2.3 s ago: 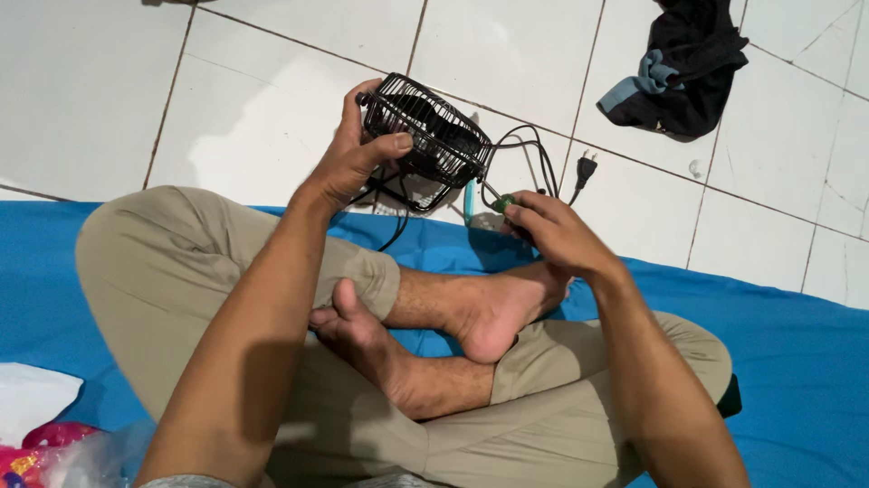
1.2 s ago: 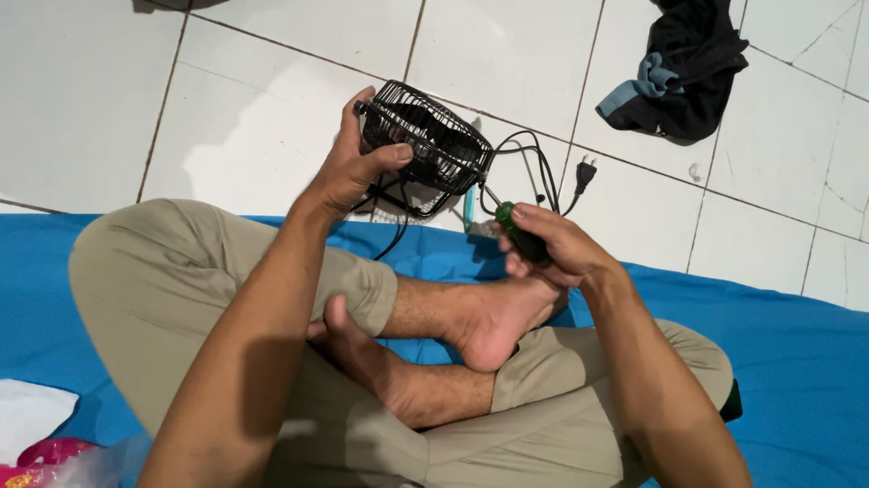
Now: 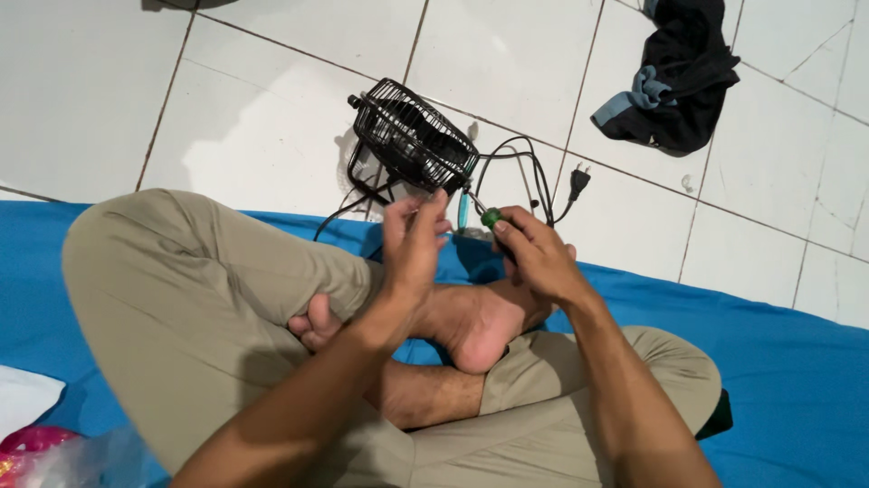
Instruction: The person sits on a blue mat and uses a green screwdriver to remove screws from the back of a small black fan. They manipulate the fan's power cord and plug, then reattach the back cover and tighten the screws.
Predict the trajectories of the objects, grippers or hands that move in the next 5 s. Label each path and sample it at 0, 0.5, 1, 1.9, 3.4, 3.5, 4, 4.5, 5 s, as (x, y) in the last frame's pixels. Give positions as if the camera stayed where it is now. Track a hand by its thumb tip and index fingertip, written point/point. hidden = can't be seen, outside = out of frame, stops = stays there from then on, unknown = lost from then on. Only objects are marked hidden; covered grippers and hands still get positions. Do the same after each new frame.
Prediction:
green-handled screwdriver: (493, 220) (498, 219) (506, 216) (510, 198) (496, 199) (495, 201) (493, 202) (500, 198) (501, 203)
left hand: (432, 196)/(422, 200) (459, 199)/(460, 198) (464, 187)/(477, 185) (464, 181)/(472, 177) (404, 154)/(424, 136) stops
right hand: (501, 226)/(491, 224) (509, 220)/(493, 218) (515, 205)/(499, 208) (506, 211)/(518, 184) (508, 193)/(492, 205) (504, 202)/(493, 200) (504, 198)/(495, 203) (495, 212)/(507, 184) (492, 215)/(509, 192)

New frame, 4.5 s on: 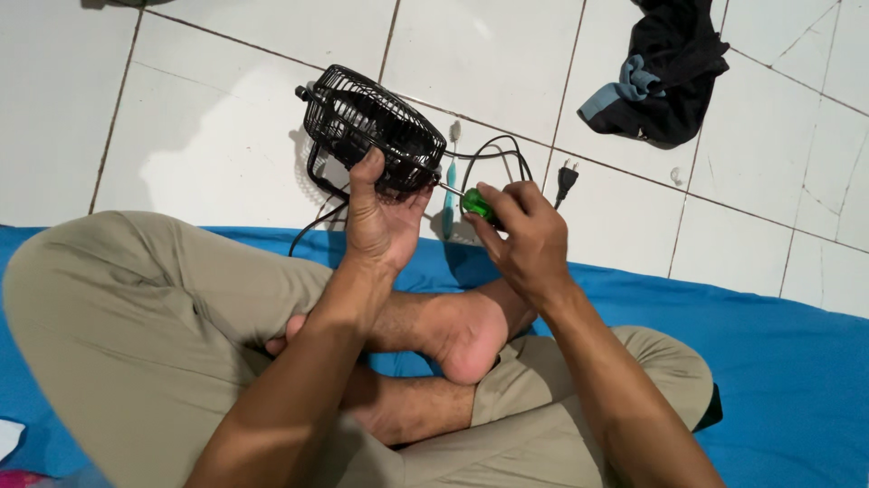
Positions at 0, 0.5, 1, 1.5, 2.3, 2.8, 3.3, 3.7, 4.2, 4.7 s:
green-handled screwdriver: (477, 203) (478, 208) (477, 208) (472, 209) (476, 210) (471, 210) (469, 212) (468, 214) (478, 221) (475, 211)
right hand: (472, 218)/(484, 188) (469, 221)/(486, 197) (467, 219)/(482, 192) (465, 221)/(477, 198) (462, 218)/(482, 187) (463, 223)/(465, 180) (462, 220)/(471, 194) (470, 225)/(463, 204) (492, 197)/(472, 217) (461, 218)/(482, 198)

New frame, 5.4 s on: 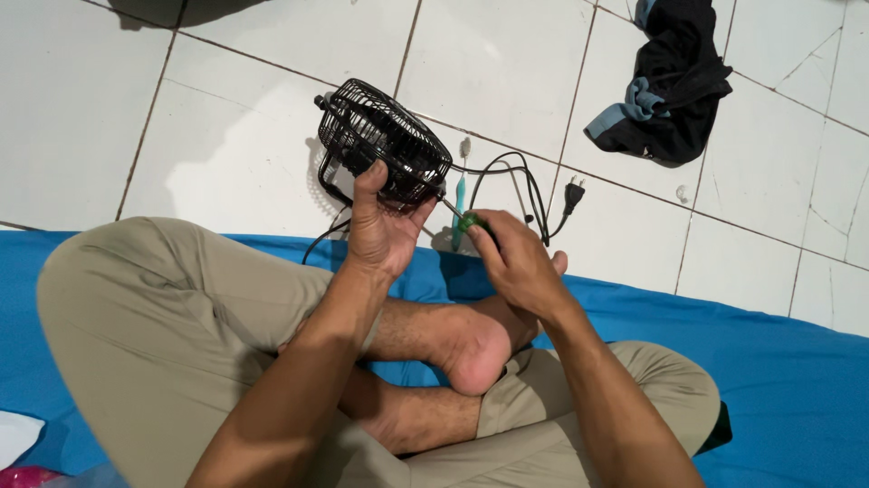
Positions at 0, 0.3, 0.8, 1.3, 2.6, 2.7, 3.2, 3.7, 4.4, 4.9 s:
green-handled screwdriver: (470, 222) (473, 226) (463, 220) (474, 218) (474, 231) (475, 231) (478, 227) (478, 225) (458, 217) (455, 210)
right hand: (469, 230)/(469, 213) (460, 232)/(476, 205) (458, 230)/(459, 204) (459, 220)/(469, 195) (464, 239)/(463, 214) (463, 235)/(465, 206) (467, 235)/(477, 203) (467, 236)/(479, 208) (456, 233)/(454, 201) (457, 222)/(455, 197)

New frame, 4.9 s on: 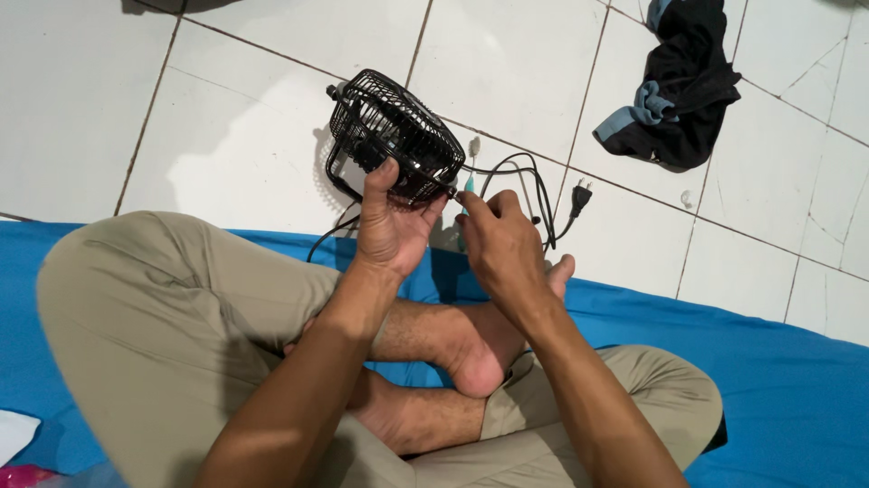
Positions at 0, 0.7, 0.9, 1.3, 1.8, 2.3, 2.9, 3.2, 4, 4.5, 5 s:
green-handled screwdriver: (463, 206) hidden hidden hidden (484, 217) (491, 245) (500, 278) (488, 251) (486, 253) (476, 256) (493, 226)
right hand: (464, 218)/(463, 192) (462, 214)/(466, 206) (465, 216)/(469, 209) (462, 210)/(462, 202) (457, 205)/(462, 204) (455, 206)/(466, 209) (460, 204)/(457, 215) (464, 193)/(457, 209) (473, 252)/(468, 209) (469, 282)/(483, 237) (501, 241)/(505, 218)

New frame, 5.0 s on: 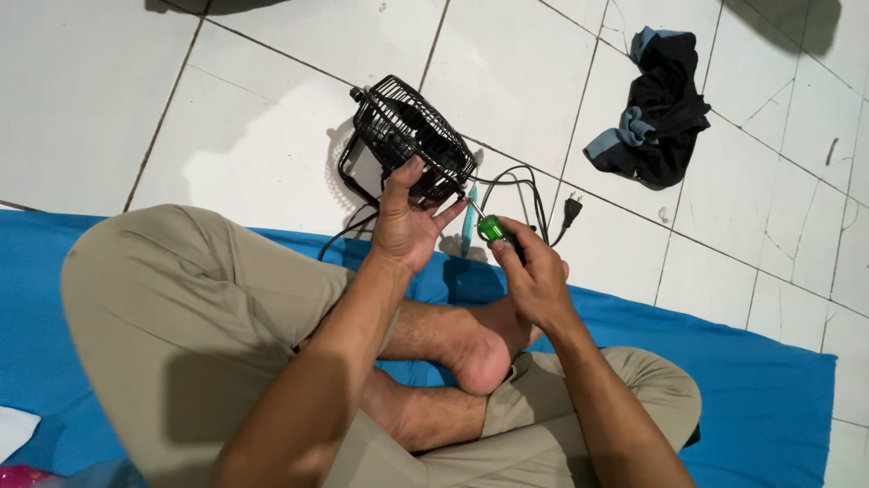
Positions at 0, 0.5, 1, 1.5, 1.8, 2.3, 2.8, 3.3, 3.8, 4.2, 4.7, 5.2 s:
green-handled screwdriver: (492, 230) (495, 237) (495, 230) (485, 220) (486, 225) (484, 225) (486, 222) (494, 220) (489, 261) (496, 264) (481, 244) (486, 244)
right hand: (500, 245)/(502, 223) (515, 231)/(490, 232) (485, 244)/(501, 210) (477, 228)/(483, 199) (476, 231)/(484, 209) (467, 227)/(475, 203) (467, 211)/(471, 203) (466, 212)/(468, 217) (465, 214)/(468, 218) (467, 198)/(455, 217) (466, 197)/(460, 207) (462, 204)/(464, 204)

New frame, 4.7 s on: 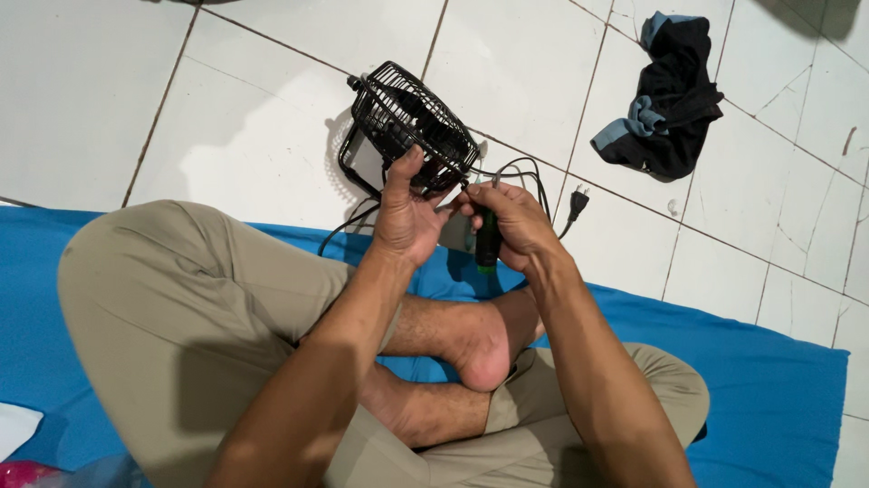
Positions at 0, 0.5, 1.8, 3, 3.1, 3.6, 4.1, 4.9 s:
green-handled screwdriver: (486, 235) (492, 235) (497, 206) hidden hidden hidden (535, 230) (510, 260)
small metal screw: hidden hidden (463, 177) hidden hidden hidden (514, 208) (492, 207)
left hand: (411, 155)/(436, 147) (407, 154)/(432, 144) (449, 195)/(453, 188) (474, 225)/(470, 215) (474, 227)/(469, 218) (475, 228)/(471, 217) (469, 225)/(465, 212) (482, 225)/(479, 203)
right hand: (471, 187)/(465, 197) (467, 194)/(469, 194) (470, 187)/(469, 184) (557, 227)/(562, 223) (547, 230)/(549, 222) (539, 222)/(541, 216) (518, 216)/(525, 212) (493, 215)/(493, 212)

